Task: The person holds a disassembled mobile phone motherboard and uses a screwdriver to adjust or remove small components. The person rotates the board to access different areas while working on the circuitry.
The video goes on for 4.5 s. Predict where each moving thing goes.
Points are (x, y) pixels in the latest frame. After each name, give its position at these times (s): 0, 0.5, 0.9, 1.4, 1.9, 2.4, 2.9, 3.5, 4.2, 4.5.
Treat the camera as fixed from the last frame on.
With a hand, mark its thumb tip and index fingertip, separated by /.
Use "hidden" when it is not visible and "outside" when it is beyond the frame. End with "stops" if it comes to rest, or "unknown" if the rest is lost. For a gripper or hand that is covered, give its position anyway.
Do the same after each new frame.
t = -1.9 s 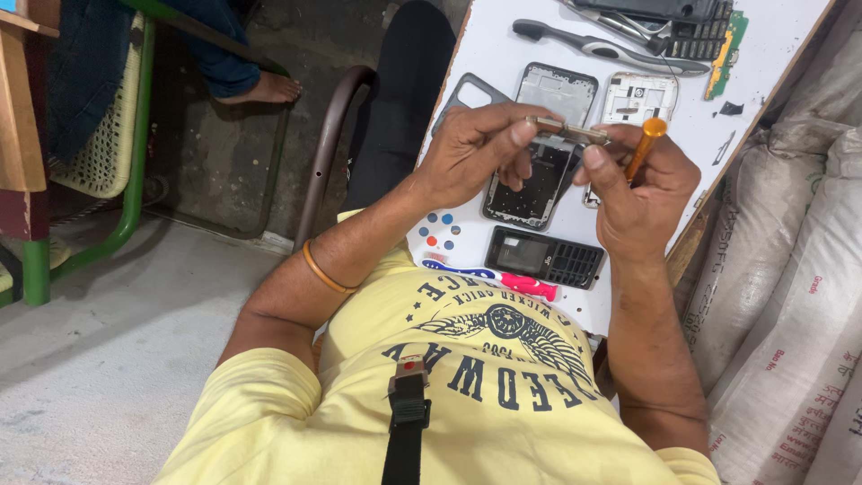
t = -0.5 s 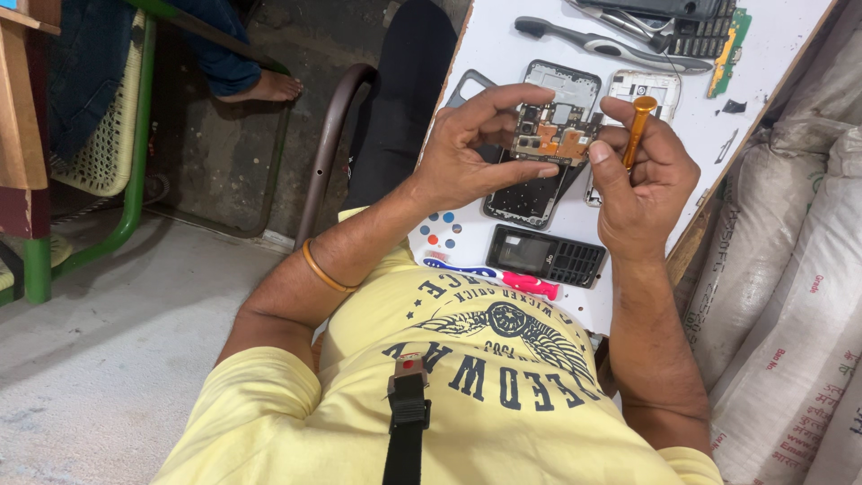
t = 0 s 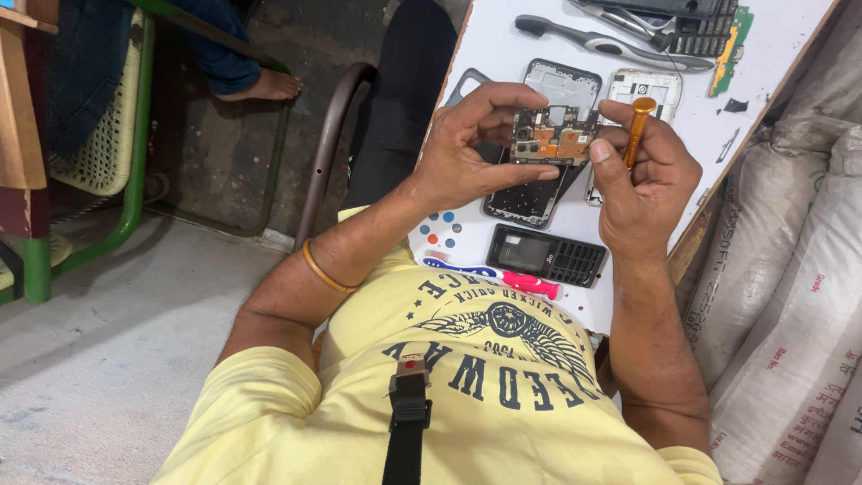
phone motherboard with copper foil: (555, 136) (556, 140) (554, 134) (550, 128) (551, 128) (554, 123) (550, 117) (533, 119) (559, 111) (564, 110)
orange precision screwdriver: (633, 143) (633, 144) (631, 142) (630, 141) (631, 140) (629, 136) (623, 148) (608, 149) (640, 139) (643, 138)
left hand: (544, 173)/(540, 106) (543, 175)/(545, 106) (546, 172)/(545, 101) (546, 166)/(543, 92) (546, 166)/(543, 89) (548, 163)/(544, 82) (542, 151)/(545, 67) (526, 127)/(530, 72) (547, 156)/(540, 64) (547, 153)/(542, 62)
right hand: (596, 144)/(608, 110) (595, 147)/(606, 117) (597, 146)/(607, 110) (605, 143)/(606, 111) (610, 141)/(606, 111) (597, 141)/(604, 105) (586, 141)/(606, 107) (573, 152)/(589, 112) (593, 143)/(620, 104) (596, 141)/(624, 103)

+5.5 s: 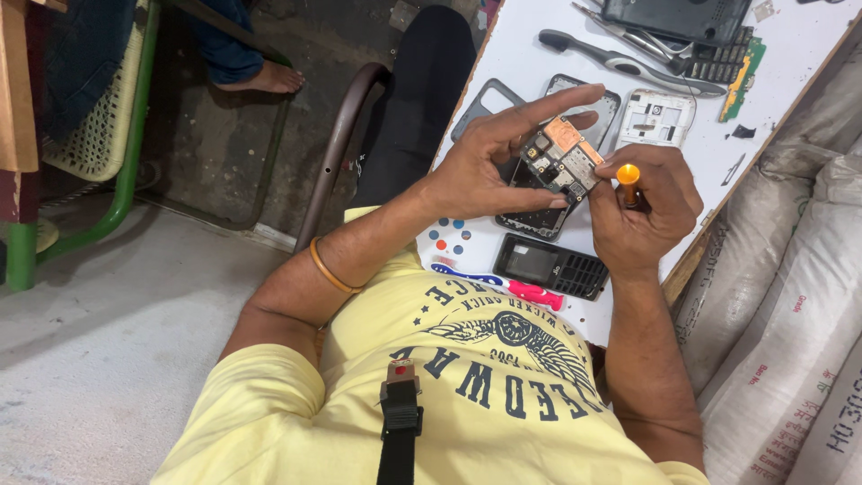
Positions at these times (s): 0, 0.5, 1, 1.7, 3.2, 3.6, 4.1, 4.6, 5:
phone motherboard with copper foil: (562, 159) (561, 163) (571, 157) (588, 151) (589, 143) stops
orange precision screwdriver: (629, 190) (630, 187) (626, 192) (653, 157) stops
left hand: (557, 210)/(576, 102) (557, 209)/(574, 104) (556, 200)/(577, 104) (552, 141)/(583, 114) (552, 151)/(565, 95) (558, 161)/(562, 92) (552, 148)/(561, 90) (548, 149)/(562, 89) (547, 153)/(558, 82)
right hand: (600, 170)/(606, 169) (595, 167)/(608, 168) (579, 177)/(602, 175) (623, 156)/(617, 165) stops

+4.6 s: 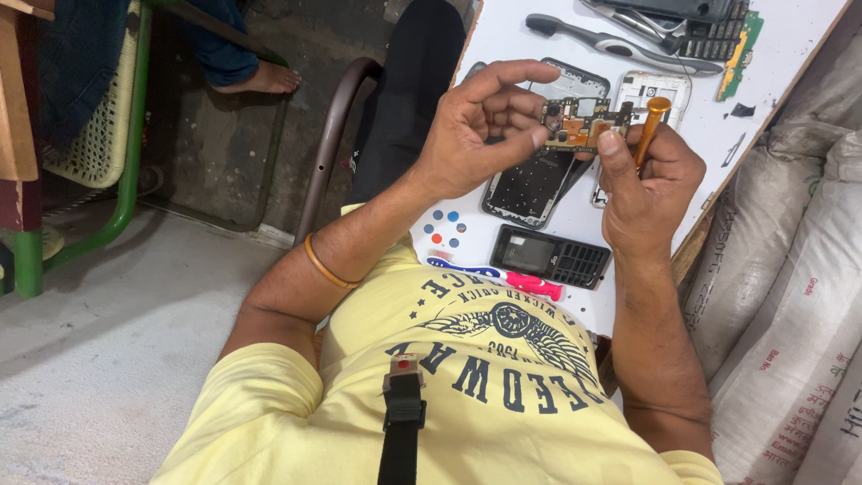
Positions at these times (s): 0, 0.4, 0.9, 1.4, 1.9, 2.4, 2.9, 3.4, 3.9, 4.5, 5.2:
phone motherboard with copper foil: (586, 125) (586, 124) (585, 122) (588, 122) (588, 129) (593, 122) (592, 123) (588, 124) (600, 119) (567, 140) (581, 112)
orange precision screwdriver: (645, 139) (645, 139) (645, 138) (650, 138) (649, 137) (657, 131) (655, 134) (652, 135) (661, 125) (608, 142) (678, 142)
left hand: (540, 136)/(550, 72) (539, 139)/(547, 66) (535, 127)/(544, 60) (546, 140)/(546, 61) (542, 146)/(547, 75) (548, 145)/(553, 64) (544, 128)/(550, 59) (541, 127)/(549, 63) (554, 176)/(564, 82) (553, 192)/(567, 109) (549, 163)/(555, 87)
right hand: (612, 140)/(608, 149) (612, 135)/(606, 152) (612, 136)/(606, 144) (615, 133)/(611, 144) (617, 138)/(615, 148) (621, 132)/(619, 140) (620, 135)/(618, 145) (619, 134)/(620, 146) (632, 129)/(621, 137) (592, 140)/(586, 172) (684, 143)/(662, 142)

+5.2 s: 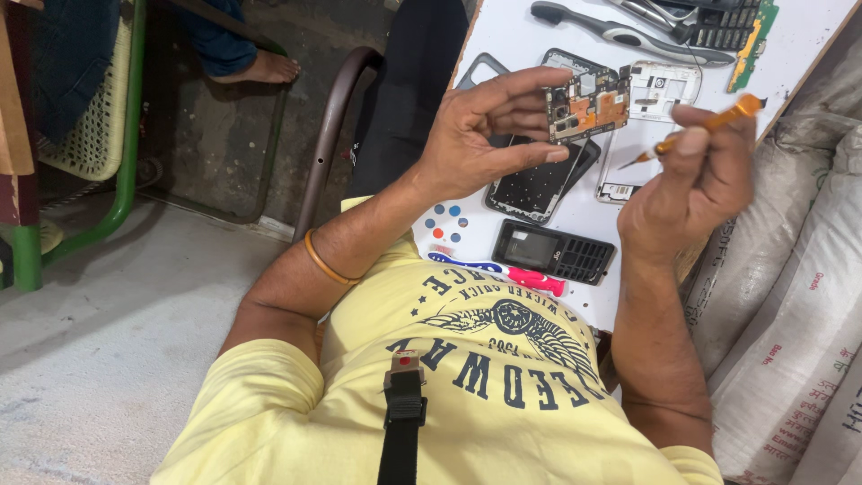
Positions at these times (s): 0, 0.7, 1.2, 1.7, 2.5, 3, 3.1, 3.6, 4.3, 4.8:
phone motherboard with copper foil: (587, 105) (589, 102) (590, 106) (592, 103) (591, 102) (593, 117) (596, 119) (585, 123) (598, 121) (593, 120)
orange precision screwdriver: (687, 136) (634, 185) (625, 178) (617, 170) (659, 165) (710, 137) (700, 132) stops
left hand: (554, 157)/(560, 79) (553, 150)/(560, 71) (556, 151)/(563, 77) (556, 152)/(565, 70) (554, 144)/(561, 68) (554, 153)/(567, 77) (555, 156)/(571, 80) (540, 112)/(558, 91) (537, 105)/(560, 103) (541, 108)/(557, 101)
right hand: (694, 137)/(670, 136) (637, 205)/(647, 171) (626, 201)/(637, 169) (616, 191)/(629, 162) (663, 198)/(678, 159) (667, 141)/(685, 116) (640, 136)/(663, 119) (624, 137)/(646, 133) (636, 130)/(658, 129) (630, 133)/(653, 131)

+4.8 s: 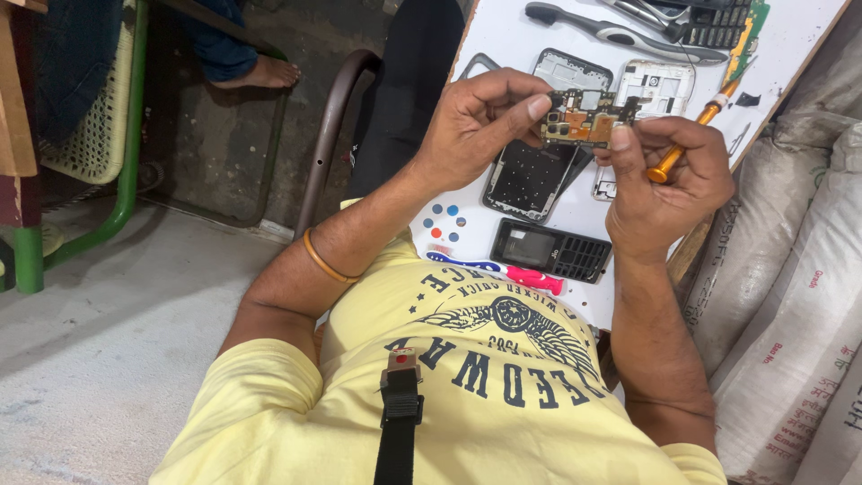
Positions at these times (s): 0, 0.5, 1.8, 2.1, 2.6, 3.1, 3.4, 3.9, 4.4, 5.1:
orange precision screwdriver: (694, 129) (698, 121) (679, 121) (684, 120) (692, 117) (693, 121) (691, 126) (690, 121) (692, 125) (674, 127)
left hand: (536, 107)/(552, 101) (528, 97)/(554, 93) (549, 129)/(534, 139) (549, 130)/(556, 123) (540, 118)/(561, 113) (541, 124)/(555, 115) (543, 125)/(544, 123) (541, 122)/(546, 127) (550, 135)/(547, 124) (553, 124)/(536, 129)
right hand: (624, 131)/(647, 129) (631, 127)/(654, 125) (614, 133)/(637, 131) (618, 126)/(643, 119) (628, 122)/(649, 125) (628, 127)/(649, 128) (624, 127)/(645, 131) (620, 131)/(643, 132) (617, 131)/(641, 135) (607, 135)/(626, 141)

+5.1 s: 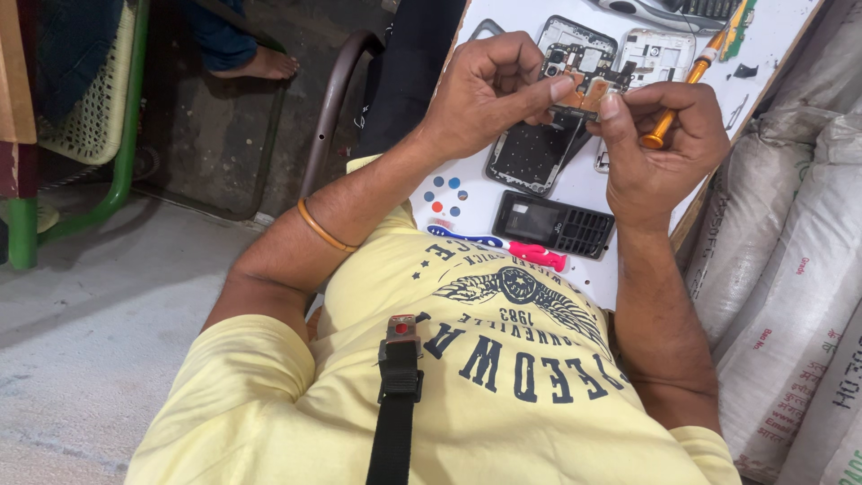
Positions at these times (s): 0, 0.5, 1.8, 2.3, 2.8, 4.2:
phone motherboard with copper foil: (585, 86) (588, 79) (588, 90) (599, 72) (604, 66) (593, 73)
orange precision screwdriver: (684, 89) (677, 82) (667, 77) (675, 77) (674, 74) (667, 80)
left hand: (560, 87)/(542, 94) (563, 95)/(541, 91) (560, 115)/(530, 106) (563, 107)/(562, 69) (560, 100)/(552, 92) (549, 78)/(547, 90)
right hand: (615, 98)/(634, 106) (593, 104)/(632, 95) (589, 104)/(635, 110) (612, 92)/(644, 95) (621, 87)/(654, 83) (607, 95)/(635, 96)

